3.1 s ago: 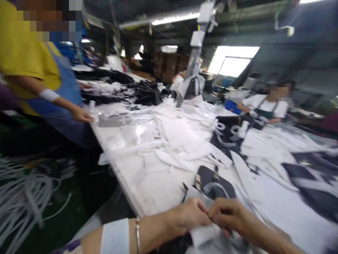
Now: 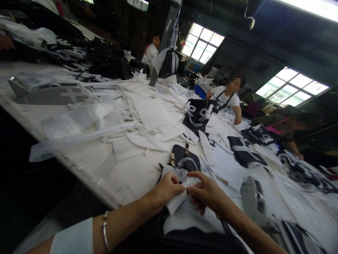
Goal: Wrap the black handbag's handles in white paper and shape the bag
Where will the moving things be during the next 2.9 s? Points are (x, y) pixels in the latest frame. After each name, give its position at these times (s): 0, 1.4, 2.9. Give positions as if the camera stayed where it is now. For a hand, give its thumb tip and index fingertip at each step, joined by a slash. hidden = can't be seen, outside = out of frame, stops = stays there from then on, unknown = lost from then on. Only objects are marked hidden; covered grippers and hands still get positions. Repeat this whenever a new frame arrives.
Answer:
white paper handle wrap: (178, 198) (173, 187) (173, 187)
left hand: (185, 189)/(178, 183) (186, 182)/(181, 173) (171, 145)/(172, 139)
right hand: (187, 189)/(187, 176) (205, 189)/(204, 177) (205, 196)/(196, 179)

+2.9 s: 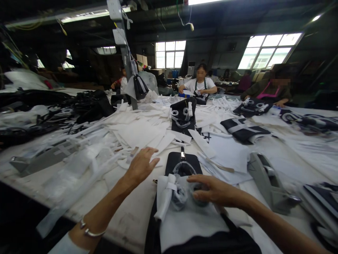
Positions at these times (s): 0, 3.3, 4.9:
black handbag: (191, 222) (184, 211) (177, 214)
left hand: (155, 158)/(155, 151) (149, 196)/(152, 187) (149, 184)/(149, 181)

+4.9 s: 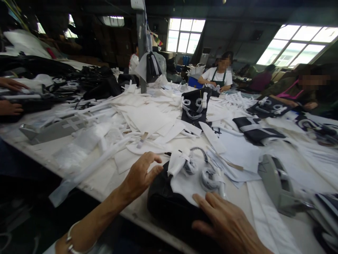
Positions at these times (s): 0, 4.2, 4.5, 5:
black handbag: (185, 201) (188, 192) (188, 197) (188, 199)
thin white foam stick: hidden (158, 151) (161, 168) (155, 170)
left hand: (165, 171)/(163, 167) (151, 151)/(151, 148) (155, 170)/(159, 168) (151, 172)/(152, 171)
right hand: (195, 220)/(195, 200) (188, 214)/(192, 202) (188, 215)/(194, 205) (186, 216)/(190, 199)

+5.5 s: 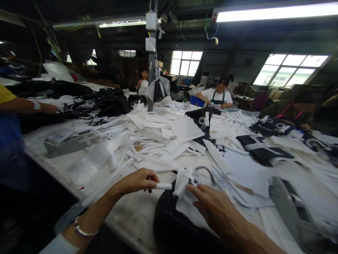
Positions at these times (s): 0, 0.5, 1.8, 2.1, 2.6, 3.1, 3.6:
black handbag: (190, 219) (190, 219) (190, 219) (206, 226) (209, 231) (207, 232) (210, 234)
thin white foam stick: (162, 186) (174, 176) (176, 184) (172, 183) (193, 200) (200, 208) (206, 208)
left hand: (156, 186)/(158, 186) (166, 176)/(169, 175) (174, 186)/(179, 182) (172, 187)/(174, 181) (183, 192)/(183, 195) (184, 192)/(183, 193) (178, 195)/(184, 193)
right hand: (197, 202)/(186, 194) (189, 187)/(180, 185) (242, 212)/(241, 213) (235, 221)/(234, 225) (228, 226)/(221, 219) (225, 227)/(214, 213) (241, 230)/(244, 229)

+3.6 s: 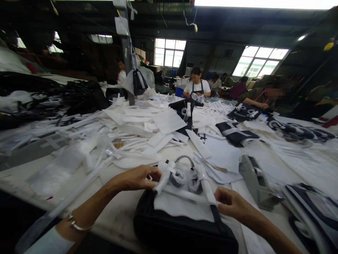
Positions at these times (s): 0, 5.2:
black handbag: (183, 217) (178, 213)
thin white foam stick: (183, 194) (176, 199)
left hand: (156, 188)/(163, 184) (141, 190)/(148, 193)
right hand: (212, 206)/(215, 205) (211, 235)/(206, 214)

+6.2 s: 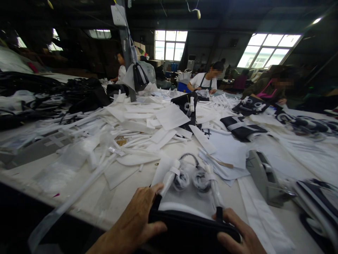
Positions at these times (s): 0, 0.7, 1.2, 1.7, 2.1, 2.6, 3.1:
black handbag: (187, 219) (187, 217) (184, 208) (181, 199) (179, 208) (182, 214) (184, 213)
left hand: (155, 224)/(161, 185) (185, 232)/(174, 206) (185, 229)/(177, 207) (184, 205)/(176, 195) (175, 188)/(182, 174) (164, 178)/(163, 163) (160, 182)/(157, 180)
right hand: (219, 230)/(218, 228) (225, 196)/(223, 201) (198, 175)/(200, 173) (179, 197)/(178, 175) (178, 202)/(178, 180) (171, 204)/(177, 178) (173, 204)/(177, 180)

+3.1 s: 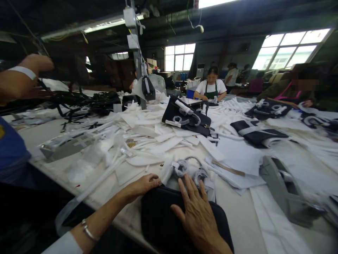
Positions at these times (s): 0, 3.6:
black handbag: (185, 213) (187, 203)
left hand: (162, 180)/(161, 179) (203, 235)/(210, 206)
right hand: (174, 204)/(179, 179) (184, 225)/(180, 212)

